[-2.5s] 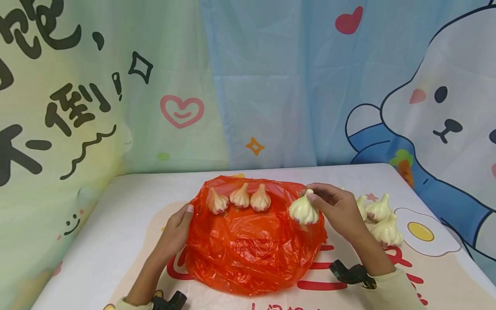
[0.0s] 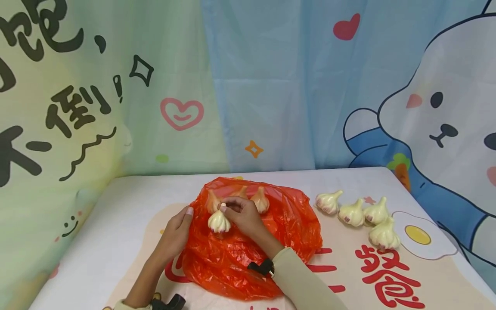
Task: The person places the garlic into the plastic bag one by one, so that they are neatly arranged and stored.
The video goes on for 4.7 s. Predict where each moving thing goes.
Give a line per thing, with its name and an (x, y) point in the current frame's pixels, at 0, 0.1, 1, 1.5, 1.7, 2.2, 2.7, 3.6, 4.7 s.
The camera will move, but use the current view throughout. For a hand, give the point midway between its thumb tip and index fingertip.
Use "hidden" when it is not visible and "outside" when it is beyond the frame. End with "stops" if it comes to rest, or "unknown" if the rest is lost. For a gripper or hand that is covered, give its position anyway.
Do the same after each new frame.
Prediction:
right hand: (229, 203) (228, 204) (230, 204) (234, 203) (237, 202) (247, 194) (287, 179) (332, 170) (334, 181)

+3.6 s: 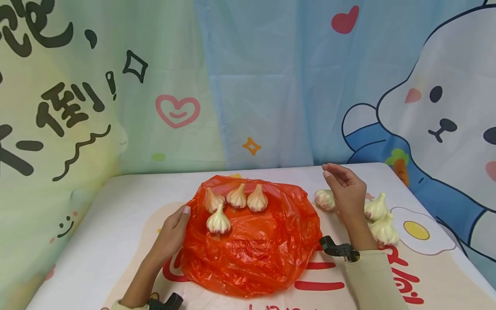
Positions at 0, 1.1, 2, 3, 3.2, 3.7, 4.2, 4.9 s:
white garlic bulb: (325, 199) (325, 199) (315, 198) (318, 191) (319, 191) (326, 183) (312, 181) (278, 191)
right hand: (330, 167) (333, 178) (322, 183) (326, 178) (326, 176) (333, 169) (318, 167) (282, 176)

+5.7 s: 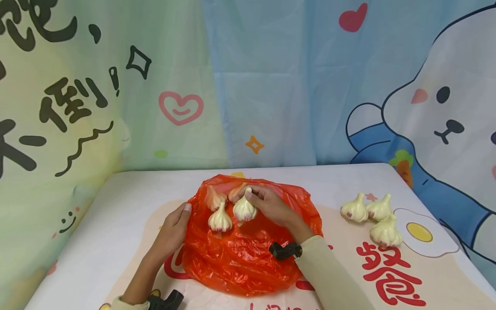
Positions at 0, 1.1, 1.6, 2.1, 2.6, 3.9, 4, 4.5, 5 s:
white garlic bulb: (245, 208) (239, 217) (240, 219) stops
right hand: (246, 195) (240, 201) (240, 198) (241, 198) (244, 192) (290, 196) (296, 194) (327, 189) (359, 186)

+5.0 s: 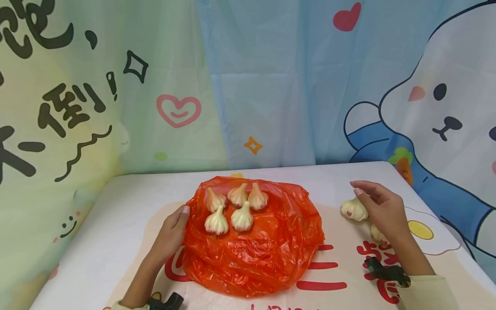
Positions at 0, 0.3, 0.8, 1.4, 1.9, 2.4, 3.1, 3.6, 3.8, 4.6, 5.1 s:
white garlic bulb: (354, 208) (354, 208) (350, 208) (346, 207) (344, 207) (339, 202) (320, 201) (292, 214) (281, 214) (263, 217) (264, 217)
right hand: (357, 185) (364, 183) (358, 186) (352, 187) (351, 187) (345, 181) (325, 181) (294, 196) (284, 196) (264, 200) (265, 200)

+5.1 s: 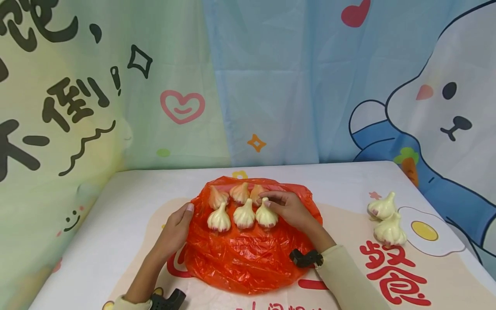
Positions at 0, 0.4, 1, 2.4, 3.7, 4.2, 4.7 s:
white garlic bulb: (390, 230) (390, 230) (390, 230) hidden (387, 232) (386, 233) (373, 229)
right hand: (268, 198) (268, 196) (271, 197) (362, 201) (393, 218) (392, 218) (379, 213)

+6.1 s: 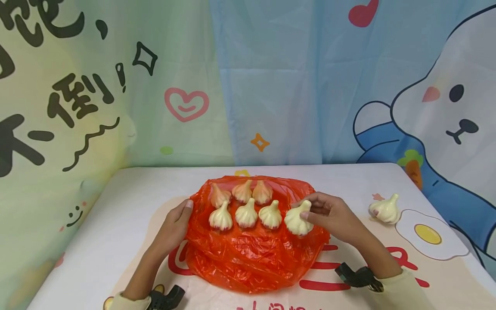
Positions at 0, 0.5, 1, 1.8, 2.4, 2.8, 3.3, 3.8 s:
white garlic bulb: (299, 220) (271, 228) (257, 226) (242, 238) stops
right hand: (304, 208) (276, 216) (262, 215) (246, 227) (246, 226) (245, 224) stops

